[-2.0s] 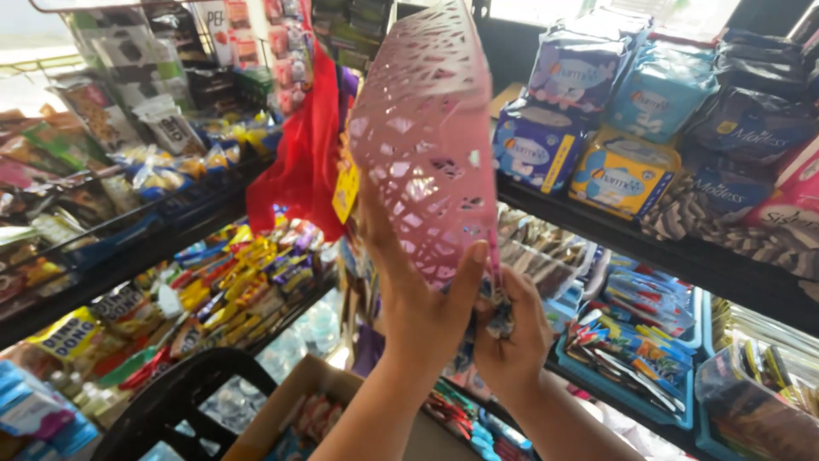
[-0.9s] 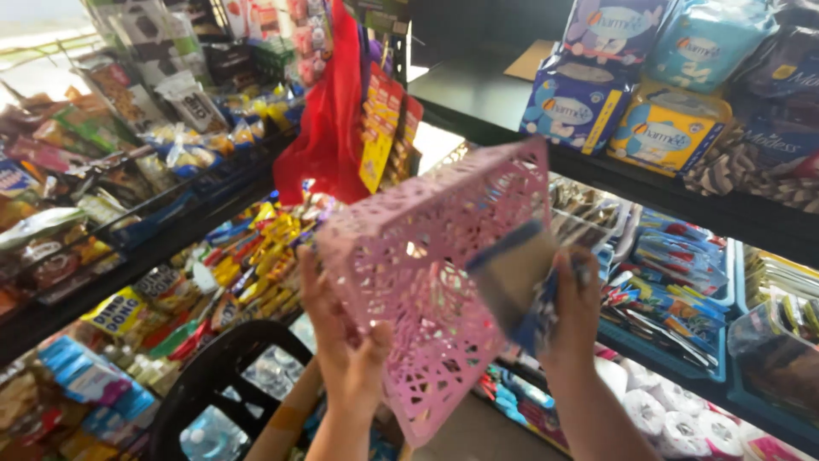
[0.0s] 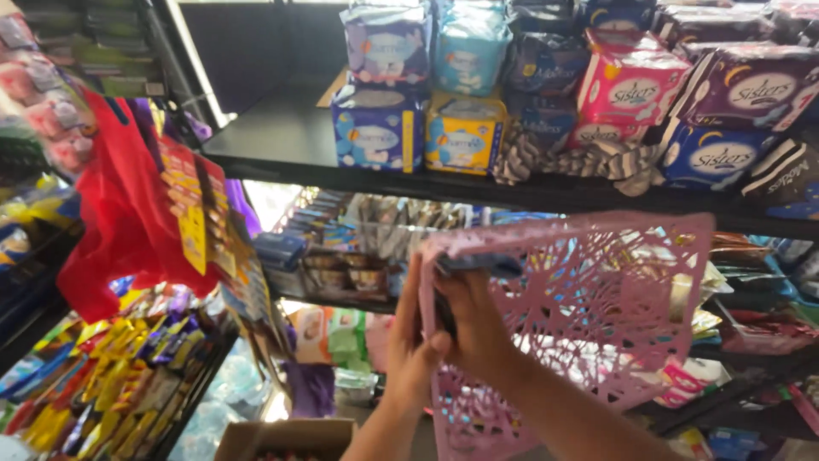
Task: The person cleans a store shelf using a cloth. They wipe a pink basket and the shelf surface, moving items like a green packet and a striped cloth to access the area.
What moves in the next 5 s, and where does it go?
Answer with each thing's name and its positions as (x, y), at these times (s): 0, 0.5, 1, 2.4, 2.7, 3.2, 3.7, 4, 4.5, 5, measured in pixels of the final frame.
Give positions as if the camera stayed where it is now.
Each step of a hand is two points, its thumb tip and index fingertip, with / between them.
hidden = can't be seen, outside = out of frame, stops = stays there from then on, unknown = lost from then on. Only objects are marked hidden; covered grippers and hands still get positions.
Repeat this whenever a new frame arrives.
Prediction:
pink plastic basket: (563, 327) (568, 301) (667, 336) (663, 340) (599, 297) (615, 267) (602, 248) (524, 240) (543, 260) (556, 282)
blue and white cloth: (476, 266) (541, 224) (586, 221) (548, 214) (704, 178) (540, 206) (478, 249) (574, 248) (526, 299) (642, 231)
left hand: (441, 338)/(414, 258) (438, 268)/(438, 230) (512, 284)/(514, 240) (485, 297)/(491, 251) (427, 286)/(450, 243) (457, 296)/(452, 240) (449, 287)/(441, 230) (403, 295)/(395, 232) (443, 325)/(397, 236) (466, 367)/(401, 278)
right hand: (434, 307)/(440, 266) (543, 226)/(565, 210) (568, 255)/(556, 241) (552, 238)/(543, 217) (702, 174)/(699, 186) (536, 249)/(517, 231) (485, 299)/(471, 270) (577, 277)/(563, 272) (538, 325)/(515, 311) (687, 208)/(663, 190)

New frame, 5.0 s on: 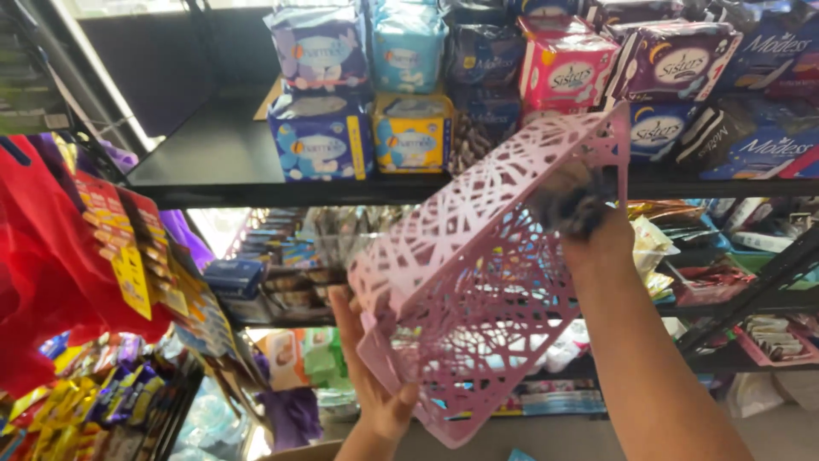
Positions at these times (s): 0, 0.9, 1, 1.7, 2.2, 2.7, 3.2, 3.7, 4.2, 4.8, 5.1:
pink plastic basket: (493, 275) (534, 263) (539, 271) (558, 325) (578, 328) (511, 343) (529, 334) (550, 322) (495, 291) (406, 302) (347, 349)
blue and white cloth: (572, 205) (465, 257) (468, 275) (530, 245) (448, 262) (481, 224) (432, 290) (438, 278) (509, 229) (513, 290) (509, 300)
left hand: (410, 386)/(333, 295) (434, 307)/(372, 232) (457, 281)/(388, 203) (443, 295)/(451, 268) (399, 294)/(416, 263) (417, 318)/(415, 274) (444, 343)/(439, 283) (434, 339)/(406, 252) (399, 343)/(372, 272) (280, 388)/(241, 326) outside/(186, 410)
right hand: (610, 177)/(586, 162) (442, 312)/(441, 267) (437, 331)/(427, 296) (536, 240)/(533, 217) (463, 276)/(445, 259) (482, 247)/(476, 227) (428, 305)/(425, 289) (440, 298)/(431, 282) (518, 246)/(519, 214) (495, 271)/(517, 265) (488, 273)/(504, 224)

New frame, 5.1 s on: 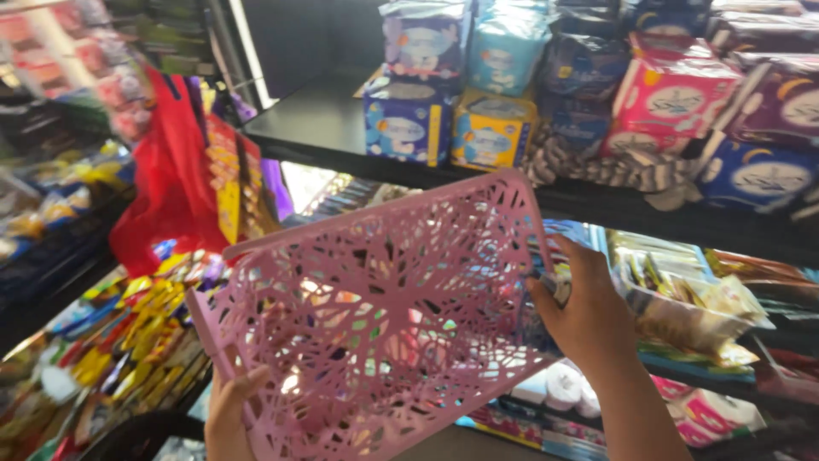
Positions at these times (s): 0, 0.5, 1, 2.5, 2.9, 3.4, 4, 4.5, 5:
pink plastic basket: (377, 314) (281, 379) (245, 451) outside outside outside outside outside outside
blue and white cloth: (544, 314) (443, 338) (376, 391) outside outside outside outside (380, 449) (465, 393)
left hand: (258, 378)/(239, 325) outside outside outside outside outside outside outside (465, 403)/(430, 373)
right hand: (529, 281)/(559, 237) (421, 316)/(427, 280) (352, 370)/(353, 326) (324, 458)/(315, 432) (332, 457)/(323, 433) outside/(327, 442) outside/(320, 455) (363, 431)/(359, 418) (460, 373)/(450, 358)

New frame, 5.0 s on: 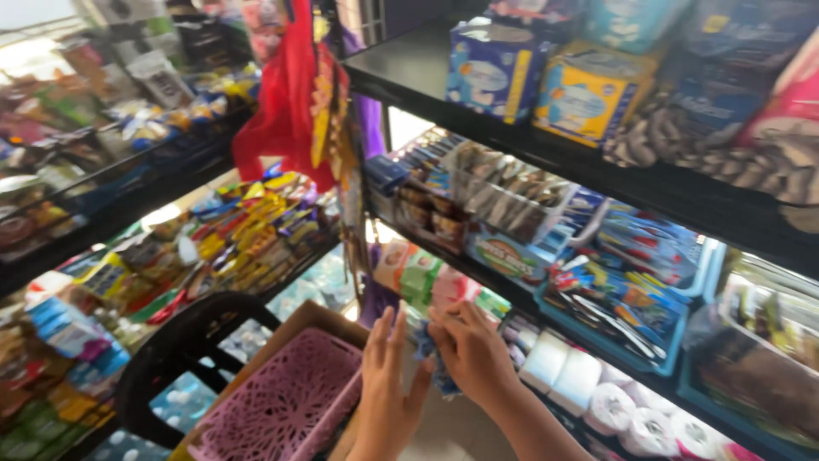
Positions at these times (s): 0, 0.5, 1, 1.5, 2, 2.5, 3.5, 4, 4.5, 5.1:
blue and white cloth: (433, 352) (591, 299) (611, 210) (681, 127) (732, 118) (685, 97) (629, 78) (683, 44) (674, 27) (674, 27)
striped cloth: (717, 156) (717, 156) (717, 156) (717, 156) (753, 147) (706, 137) (760, 160) (801, 157) outside (794, 123)
left hand: (425, 361)/(397, 315) (581, 316)/(580, 254) (585, 256)/(611, 186) (663, 174)/(694, 136) (734, 162)/(727, 144) (693, 159)/(693, 143) (673, 143)/(679, 131) (727, 83)/(743, 66) (732, 144)/(731, 124) (785, 71)/outside
right hand: (434, 331)/(431, 313) (584, 282)/(588, 257) (597, 222)/(614, 196) (691, 165)/(703, 157) (763, 168)/(808, 134) (717, 171)/(729, 153) unknown

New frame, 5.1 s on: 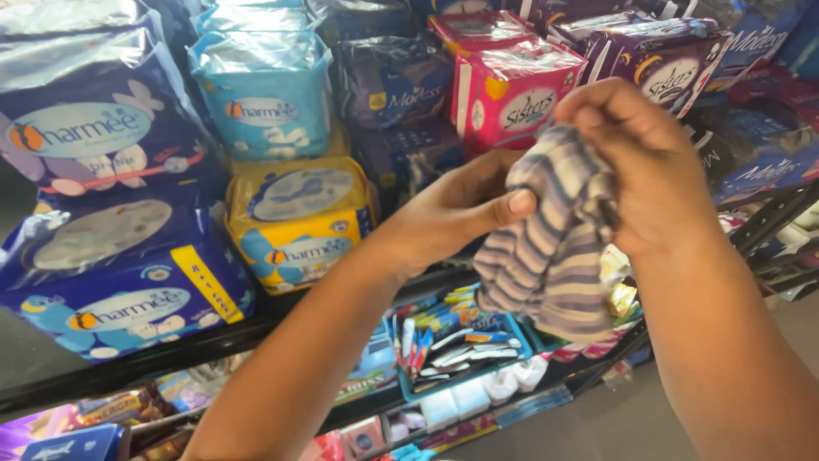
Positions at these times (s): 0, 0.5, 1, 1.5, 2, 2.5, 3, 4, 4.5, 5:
striped cloth: (553, 230) (496, 221) (525, 243) (604, 290) (512, 322) (501, 315) (472, 314) (388, 290) (509, 308) (496, 257)
left hand: (523, 195)/(536, 169) (490, 149)/(511, 139) (473, 209)/(482, 205) (468, 240)/(468, 254) (492, 309)/(504, 259) (450, 320)/(464, 231) (380, 290)/(386, 209) (347, 309)/(332, 145) (346, 255)/(327, 148) (328, 244)/(339, 157)
right hand: (595, 108)/(585, 105) (542, 173)/(563, 163) (575, 213)/(564, 196) (644, 285)/(645, 244) (547, 329)/(539, 265) (539, 271)/(554, 259) (587, 243)/(581, 246) (460, 311)/(449, 236) (714, 159)/(704, 92) (677, 195)/(675, 152)

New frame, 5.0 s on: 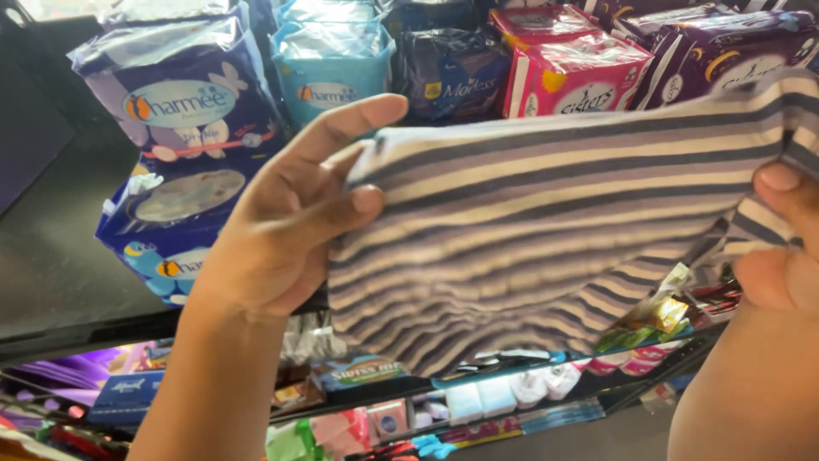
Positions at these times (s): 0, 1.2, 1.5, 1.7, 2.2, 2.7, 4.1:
striped cloth: (550, 230) (594, 254) (677, 280) (678, 273) (631, 291) (521, 300) (430, 346)
left hand: (396, 199)/(407, 119) (468, 195)/(486, 151) (460, 191)/(480, 153) (463, 172)/(485, 155) (523, 197)/(500, 175) (554, 274)/(550, 209) (413, 248)/(424, 237)
right hand: (756, 183)/(758, 136) (762, 214)/(787, 211) unknown

